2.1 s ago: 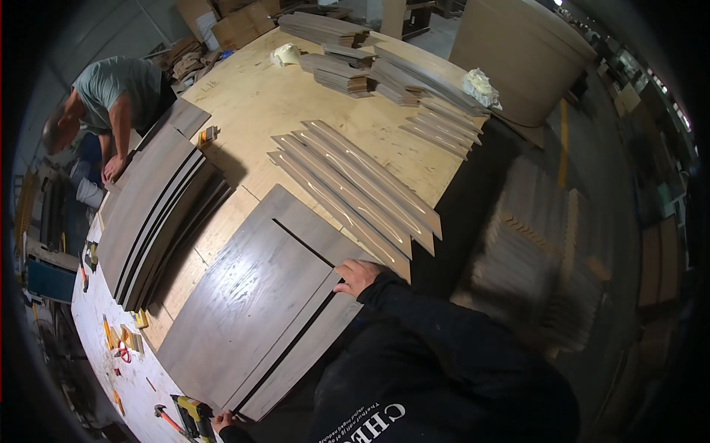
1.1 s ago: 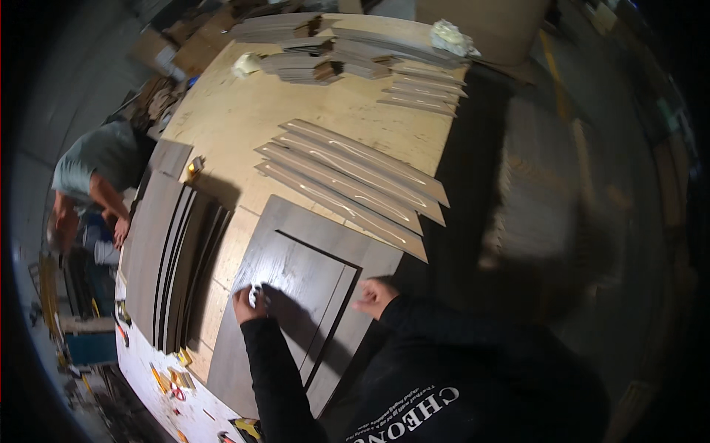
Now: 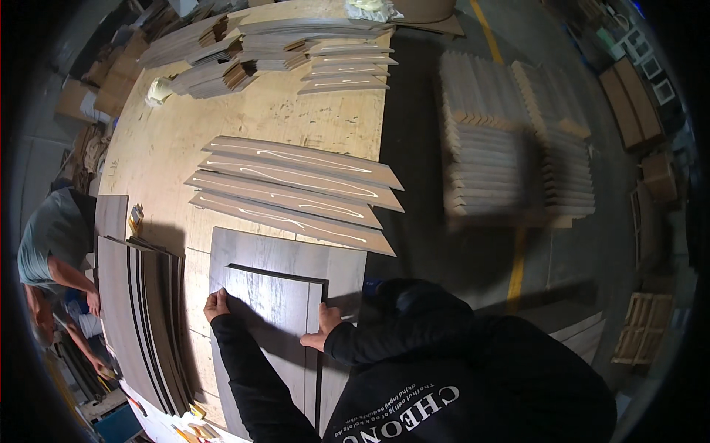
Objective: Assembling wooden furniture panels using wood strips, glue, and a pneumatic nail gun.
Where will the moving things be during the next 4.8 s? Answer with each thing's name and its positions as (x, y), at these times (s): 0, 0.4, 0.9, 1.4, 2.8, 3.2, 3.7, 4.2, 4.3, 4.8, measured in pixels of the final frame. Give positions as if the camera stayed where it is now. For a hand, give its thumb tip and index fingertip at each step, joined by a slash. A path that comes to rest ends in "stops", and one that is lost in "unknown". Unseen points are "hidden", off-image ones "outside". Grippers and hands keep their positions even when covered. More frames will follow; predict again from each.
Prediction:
small gray wood-grain panel: (268, 336) (271, 333) (271, 333) (273, 332) (281, 370) (277, 368) (282, 364) (281, 383) (282, 385) (280, 391)
left hand: (222, 289)/(222, 292) (223, 287)/(221, 294) (222, 288)/(220, 294) (222, 288)/(223, 295) (325, 392)/(331, 396) (322, 393)/(328, 404) (315, 397)/(324, 405) (305, 412)/(319, 399) (306, 412)/(320, 399) (319, 413)/(325, 405)
right hand: (301, 340)/(325, 305) (304, 351)/(325, 320) (302, 351)/(325, 320) (308, 350)/(324, 324) (238, 376)/(236, 370) (237, 376)/(235, 370) (237, 386)/(235, 380) (233, 391)/(230, 384) (233, 388)/(231, 382) (236, 385)/(230, 381)

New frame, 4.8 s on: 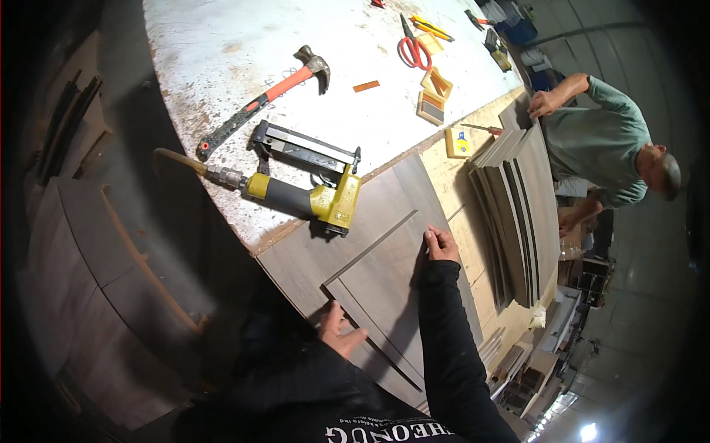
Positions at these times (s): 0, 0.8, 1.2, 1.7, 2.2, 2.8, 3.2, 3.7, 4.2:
small gray wood-grain panel: (396, 296) (404, 304) (405, 304) (400, 299) (403, 314) (415, 299) (413, 294) (418, 310) (414, 313)
left hand: (361, 332)/(332, 302) (330, 290)/(327, 280) (329, 289)/(328, 281) (327, 286)/(325, 279) (294, 236)/(291, 236) (264, 182)/(271, 165) (255, 173)/(255, 164) (283, 176)/(277, 179) (271, 189)/(266, 194)
right hand: (427, 237)/(430, 229) (447, 371)/(440, 373) (447, 373)/(443, 378) (434, 376)/(432, 382) (420, 370)/(416, 371) (404, 376)/(409, 374) (409, 376)/(411, 374) (408, 380)/(411, 380) (407, 382)/(410, 381)

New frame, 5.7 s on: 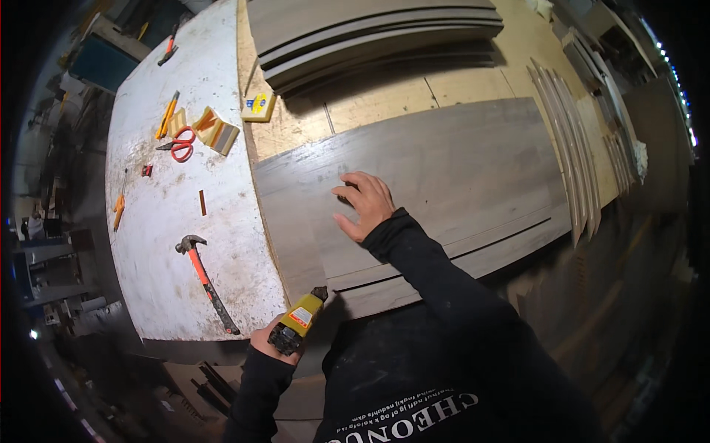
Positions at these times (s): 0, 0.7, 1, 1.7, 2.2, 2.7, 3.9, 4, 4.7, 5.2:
yellow pneumatic nail gun: (297, 322) (312, 319) (314, 319) (305, 311) (284, 326) (296, 300) (279, 238) (282, 240) (273, 229) (265, 195)
left hand: (300, 342)/(292, 321) (312, 340)/(302, 319) (312, 339)/(301, 319) (303, 333)/(294, 314) (285, 349)/(278, 325) (294, 323)/(288, 302) (287, 257)/(280, 245) (288, 256)/(280, 245) (284, 245)/(276, 229) (273, 209)/(266, 208)
right hand: (343, 214)/(341, 191) (341, 216)/(342, 196) (340, 215)/(342, 195) (340, 214)/(341, 196) (342, 211)/(348, 204) (345, 214)/(356, 218) stops

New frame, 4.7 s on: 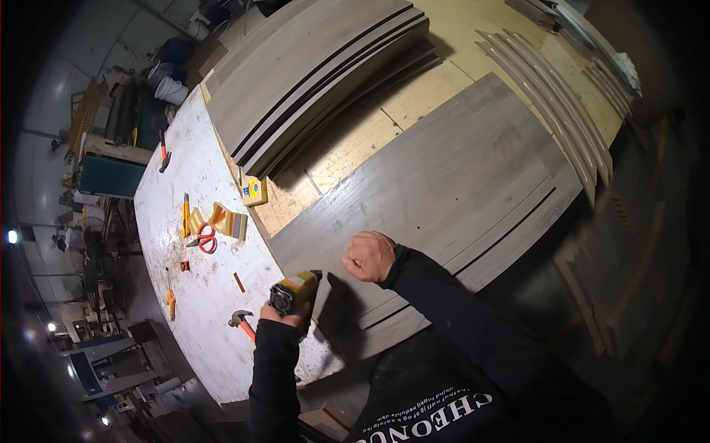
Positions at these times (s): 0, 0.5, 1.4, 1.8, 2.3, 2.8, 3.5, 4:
yellow pneumatic nail gun: (295, 293) (283, 266) (278, 261) (281, 267) (363, 373) (450, 340) (388, 345) (384, 338)
left hand: (308, 303)/(300, 292) (294, 275)/(289, 274) (290, 271)/(282, 260) (293, 276)/(285, 270) (377, 384)/(359, 371) (457, 357)/(442, 340) (409, 347)/(386, 342) (400, 341)/(380, 333)
right hand: (350, 260)/(363, 262) (351, 260)/(363, 262) (349, 261)/(361, 263) (349, 261)/(360, 262) (351, 256)/(364, 256) (458, 207)/(455, 194) (532, 181)/(523, 151) unknown

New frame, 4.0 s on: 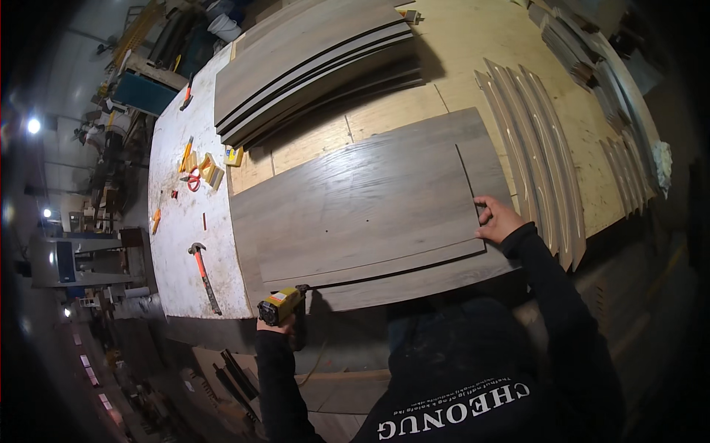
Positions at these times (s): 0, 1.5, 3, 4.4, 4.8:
yellow pneumatic nail gun: (283, 306) (368, 284) (435, 264) (417, 251) (440, 229)
left hand: (294, 314)/(282, 300) (376, 301)/(366, 286) (440, 282)/(429, 264) (422, 272)/(413, 249) (447, 247)/(436, 232)

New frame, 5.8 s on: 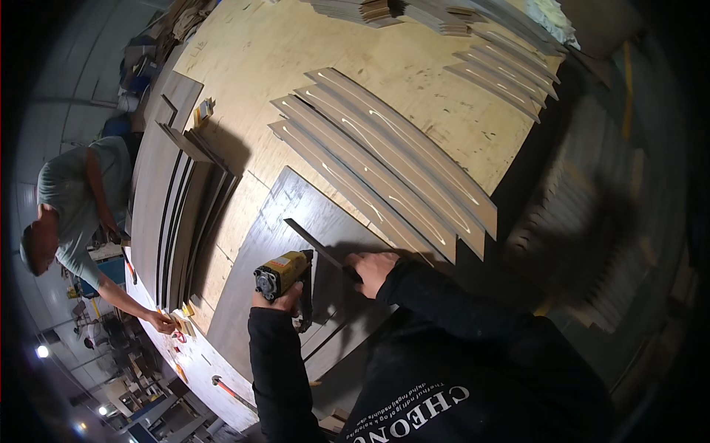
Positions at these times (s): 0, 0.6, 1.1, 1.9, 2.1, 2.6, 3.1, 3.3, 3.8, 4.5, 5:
yellow pneumatic nail gun: (285, 277) (263, 265) (261, 251) (259, 245) (258, 245) (231, 301) (243, 279) (241, 280) (219, 314) (222, 324) (211, 346)
left hand: (300, 287)/(291, 272) (277, 273)/(270, 264) (273, 258)/(268, 252) (268, 250)/(264, 243) (269, 249)/(265, 244) (244, 307)/(236, 295) (252, 288)/(246, 278) (251, 288)/(247, 278) (228, 320)/(224, 315) (230, 331)/(225, 328) (221, 381)/(198, 366)
right hand: (360, 283)/(353, 262) (317, 252)/(317, 233) (305, 234)/(304, 226) (306, 236)/(305, 226) (306, 235)/(306, 224) (302, 233)/(305, 221) (301, 234)/(305, 221) (301, 233)/(305, 221) (304, 231)/(308, 220) (305, 228)/(310, 211) (243, 385)/(237, 371)

